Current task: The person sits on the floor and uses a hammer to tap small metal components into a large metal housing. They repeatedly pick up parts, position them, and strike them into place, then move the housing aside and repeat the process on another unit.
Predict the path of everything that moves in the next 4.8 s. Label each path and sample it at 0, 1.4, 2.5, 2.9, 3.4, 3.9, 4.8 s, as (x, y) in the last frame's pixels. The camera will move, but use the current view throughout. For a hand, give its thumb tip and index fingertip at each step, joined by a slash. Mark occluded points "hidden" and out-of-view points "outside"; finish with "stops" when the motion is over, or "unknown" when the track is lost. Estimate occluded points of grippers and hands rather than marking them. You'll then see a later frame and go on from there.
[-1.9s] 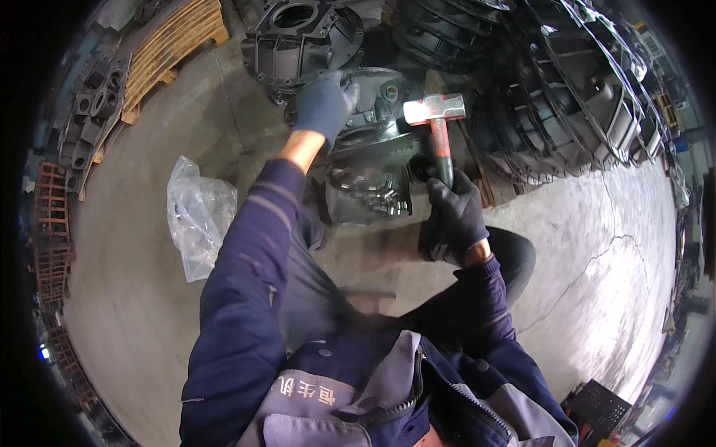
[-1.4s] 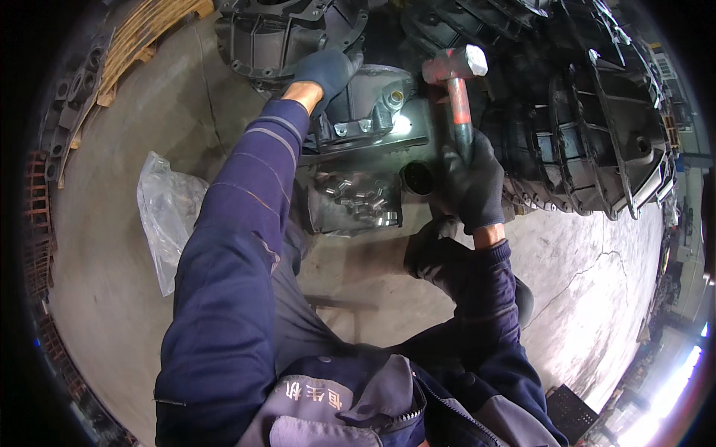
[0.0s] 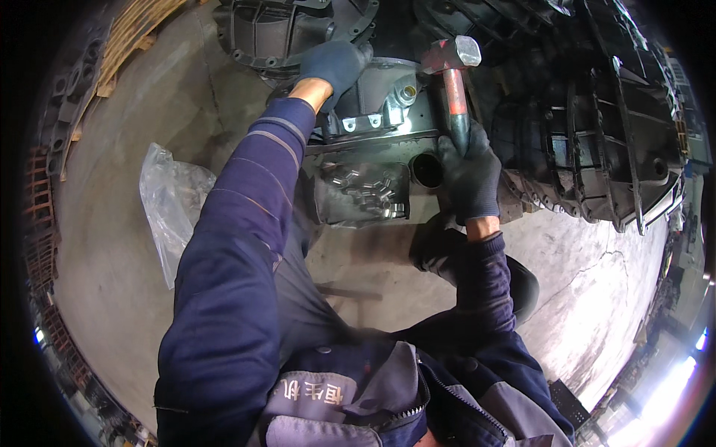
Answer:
red-handled hammer: (454, 85) (366, 224) (366, 224) (366, 223) (385, 197) (462, 98) (659, 66)
right hand: (442, 145)/(453, 132) (376, 202)/(376, 195) (404, 94)/(418, 81) (368, 242)/(374, 237) (379, 226)/(380, 233) (463, 138)/(472, 128) (567, 76)/(552, 76)

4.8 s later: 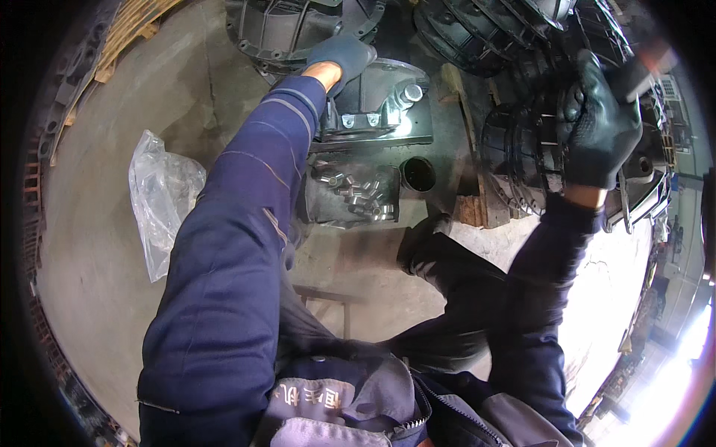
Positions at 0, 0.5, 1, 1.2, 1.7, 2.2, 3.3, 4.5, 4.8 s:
red-handled hammer: (642, 67) (599, 36) (566, 41) (548, 92) (623, 93) (634, 63) (600, 70) (400, 189) (371, 200)
right hand: (559, 78)/(545, 79) (538, 88)/(538, 94) (534, 102)/(532, 103) (485, 123)/(484, 119) (523, 95)/(520, 90) (542, 87)/(539, 78) (531, 100)/(535, 94) (381, 223)/(386, 228) (365, 209)/(360, 220)

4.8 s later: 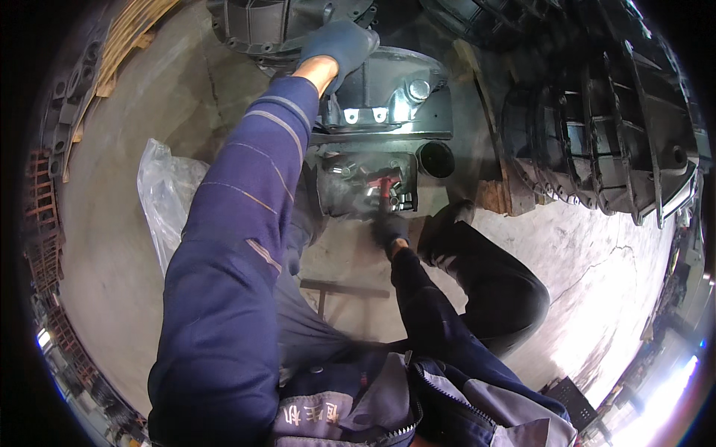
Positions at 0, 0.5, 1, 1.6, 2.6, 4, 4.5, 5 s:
red-handled hammer: (386, 190) (374, 204) stops
bell-shaped metal housing: (378, 91) (378, 90) (379, 91) (378, 116) (379, 110) (641, 397) (674, 340) (672, 333)
left hand: (366, 37)/(355, 38) (368, 37)/(354, 36) (367, 39)/(352, 40) (372, 49)/(356, 58) (378, 52)/(361, 65) unknown
right hand: (381, 200)/(377, 211) (415, 99)/(426, 80) (414, 172)/(421, 166) (399, 155)/(395, 152) (384, 157)/(381, 157) (622, 403)/(620, 387) (647, 359)/(647, 348) (646, 351)/(645, 338)

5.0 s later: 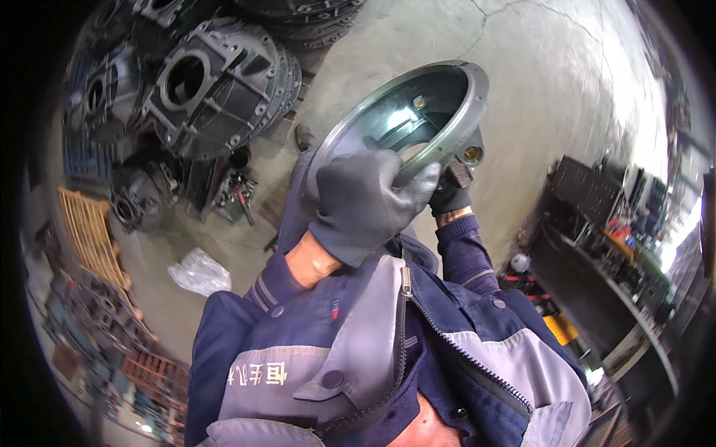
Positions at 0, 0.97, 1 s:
bell-shaped metal housing: (403, 140) (149, 5) (146, 2)
left hand: (433, 168)/(393, 181) (131, 99)/(136, 95) (139, 99)/(137, 100)

